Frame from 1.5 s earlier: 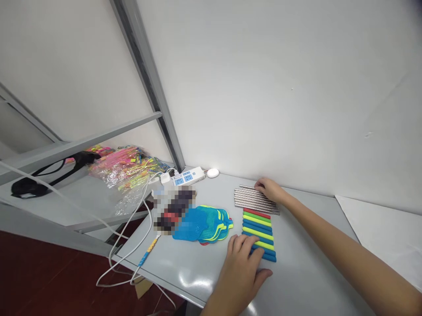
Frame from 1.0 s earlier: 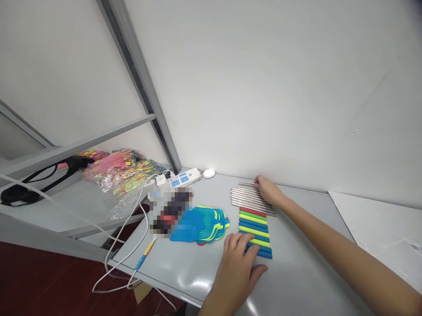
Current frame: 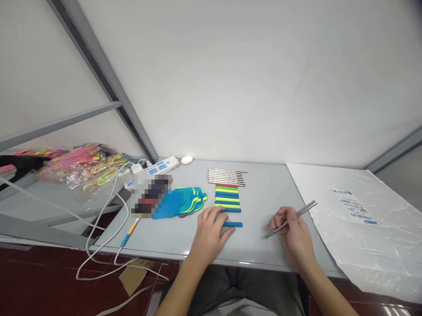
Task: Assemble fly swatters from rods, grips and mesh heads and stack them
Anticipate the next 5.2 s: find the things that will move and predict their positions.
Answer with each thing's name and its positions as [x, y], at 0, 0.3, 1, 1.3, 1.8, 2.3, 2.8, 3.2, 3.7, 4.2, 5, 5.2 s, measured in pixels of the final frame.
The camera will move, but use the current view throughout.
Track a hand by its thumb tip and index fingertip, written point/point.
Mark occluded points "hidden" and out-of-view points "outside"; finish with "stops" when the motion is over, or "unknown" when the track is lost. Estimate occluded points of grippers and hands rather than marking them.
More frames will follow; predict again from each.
telescopic metal rod: [290, 219] [265, 228] [261, 231] [261, 232] [252, 232] [249, 237] [165, 216] [130, 236] [193, 206] [257, 215] [258, 216] [262, 220]
blue handle grip: [228, 224] [229, 227] [230, 234] [237, 235] [229, 228] [233, 236] [157, 239] [127, 265] [184, 223] [244, 224] [245, 226] [249, 226]
blue mesh swatter head: [173, 203] [173, 203] [173, 203] [173, 203] [173, 203] [173, 203] [173, 203] [174, 208] [268, 187] [290, 207] [291, 204] [293, 203]
left hand: [231, 228]/[229, 222] [228, 229]/[231, 228] [229, 229]/[230, 235] [237, 230]/[238, 237] [215, 203]/[230, 212] [213, 205]/[237, 222] [167, 232]/[176, 240] [129, 244]/[145, 242] [191, 218]/[199, 223] [252, 227]/[255, 220] [249, 227]/[250, 218] [251, 229]/[253, 222]
right hand: [292, 209]/[280, 214] [270, 230]/[266, 229] [261, 233]/[261, 233] [250, 236]/[249, 232] [260, 235]/[256, 233] [252, 235]/[254, 239] [181, 214]/[178, 193] [166, 222]/[164, 210] [270, 198]/[268, 201] [295, 210]/[295, 218] [291, 208]/[291, 218] [288, 207]/[287, 217]

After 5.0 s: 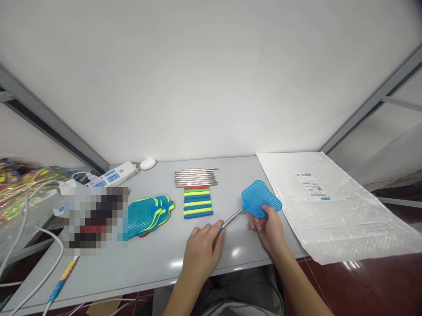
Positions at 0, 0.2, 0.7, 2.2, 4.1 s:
telescopic metal rod: [231, 219] [235, 222] [234, 221] hidden [256, 216]
blue handle grip: [216, 235] [221, 233] hidden [222, 270] hidden
blue mesh swatter head: [261, 199] [263, 198] [263, 199] [252, 194] hidden
left hand: [222, 233]/[223, 222] [224, 235]/[226, 226] [223, 233]/[226, 226] [243, 214]/[245, 228] [189, 224]/[187, 225]
right hand: [261, 205]/[262, 215] [258, 204]/[258, 214] [251, 206]/[256, 222] [241, 207]/[246, 218] [237, 205]/[241, 230]

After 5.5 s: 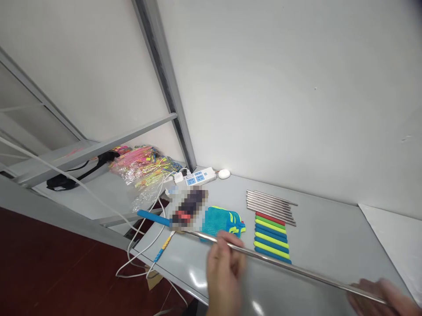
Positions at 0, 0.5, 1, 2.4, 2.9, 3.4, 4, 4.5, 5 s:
telescopic metal rod: [290, 268] [314, 277] [360, 296] [335, 281] [300, 262] [315, 268] [395, 287] [349, 253] [351, 255]
blue handle grip: [154, 218] [166, 218] [206, 231] [256, 252] [235, 243] [259, 264] [368, 310] [366, 309] [364, 309]
blue mesh swatter head: hidden hidden hidden outside outside outside outside [343, 223] [341, 222]
left hand: [229, 242]/[247, 253] [204, 228]/[210, 234] [202, 223]/[207, 229] [244, 239]/[256, 249] [237, 232]/[245, 240] [250, 246]/[260, 264] outside [368, 314]/[362, 314] [310, 278]/[305, 289]

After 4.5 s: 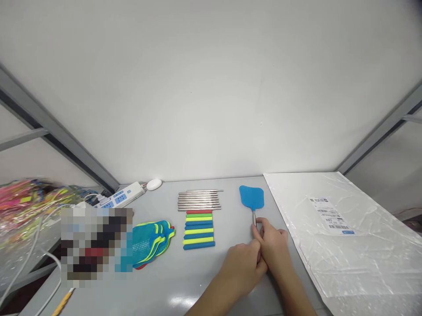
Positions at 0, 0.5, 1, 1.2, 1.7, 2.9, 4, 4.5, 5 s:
blue handle grip: [256, 257] [263, 256] [265, 256] [263, 252] stops
telescopic metal rod: [203, 191] [203, 191] [203, 191] [203, 191] [202, 191] outside hidden outside outside
blue handle grip: [199, 245] [199, 245] [199, 245] [199, 245] [199, 245] outside outside outside outside
left hand: [261, 260]/[258, 261] [221, 256]/[216, 269] [190, 260]/[196, 254] [190, 259]/[195, 253] [189, 256]/[195, 251] outside outside outside outside
right hand: [253, 225]/[254, 225] [256, 224]/[257, 223] [255, 228]/[260, 223] [255, 226]/[256, 221] [215, 188]/[217, 185] [327, 283]/[328, 315] unknown

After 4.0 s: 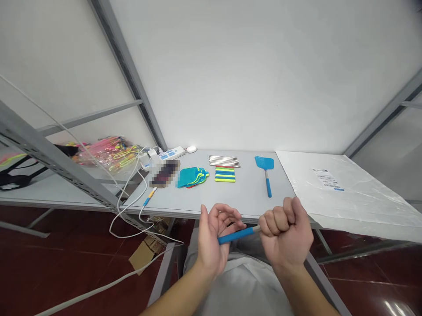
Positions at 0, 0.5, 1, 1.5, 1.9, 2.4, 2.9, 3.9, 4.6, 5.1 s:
telescopic metal rod: [257, 228] [199, 206] [168, 195] [166, 192] [200, 189] [251, 196] [249, 193] [247, 192] [239, 189] [242, 190]
blue handle grip: [235, 235] [229, 226] [173, 207] [171, 205] [195, 203] [236, 202] [236, 199] [234, 200] hidden hidden
blue mesh swatter head: [189, 176] [189, 176] [189, 176] [187, 178] [232, 162] [280, 185] [279, 185] [275, 180] [266, 179] [266, 180]
left hand: [205, 205]/[230, 214] [223, 204]/[236, 221] [173, 198]/[183, 200] [170, 196]/[177, 198] [198, 197]/[205, 199] [242, 201]/[245, 200] [239, 200]/[242, 195] [237, 198]/[241, 196] [230, 194]/[231, 194] [237, 193]/[234, 200]
right hand: [295, 196]/[290, 221] [253, 188]/[252, 212] [183, 184]/[183, 173] [191, 180]/[184, 178] [230, 163]/[233, 161] [282, 188]/[276, 200] [279, 188]/[273, 199] [262, 184]/[265, 195] [251, 181]/[255, 196] [253, 184]/[255, 198]

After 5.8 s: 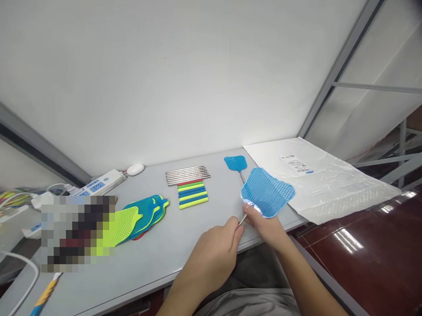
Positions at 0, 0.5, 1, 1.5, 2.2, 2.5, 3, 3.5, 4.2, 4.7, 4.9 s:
telescopic metal rod: [242, 220] [239, 217] [241, 217] [243, 221] [251, 232] [268, 245] [268, 244] [281, 223] [282, 233] [289, 238] [284, 235]
blue handle grip: hidden hidden hidden hidden outside outside [218, 277] [236, 236] [243, 249] [249, 255] [240, 254]
blue mesh swatter head: [266, 192] [288, 184] [269, 189] [272, 193] [284, 200] [305, 214] [312, 208] [352, 210] [351, 215] [379, 214] [375, 209]
left hand: [237, 231]/[236, 244] [230, 228]/[222, 250] [231, 232]/[236, 220] [233, 234]/[239, 222] [243, 246]/[249, 239] [258, 255]/[261, 260] [270, 257]/[270, 235] [233, 246]/[227, 242] [240, 258]/[235, 247] [239, 256]/[234, 274] [230, 256]/[228, 262]
right hand: [250, 201]/[255, 207] [271, 188]/[255, 203] [253, 194]/[233, 199] [253, 197]/[233, 202] [262, 207]/[239, 215] [277, 222]/[252, 238] [286, 216]/[259, 226] [319, 205]/[283, 206] [303, 218]/[281, 225] [323, 224]/[307, 227] [327, 219]/[313, 221]

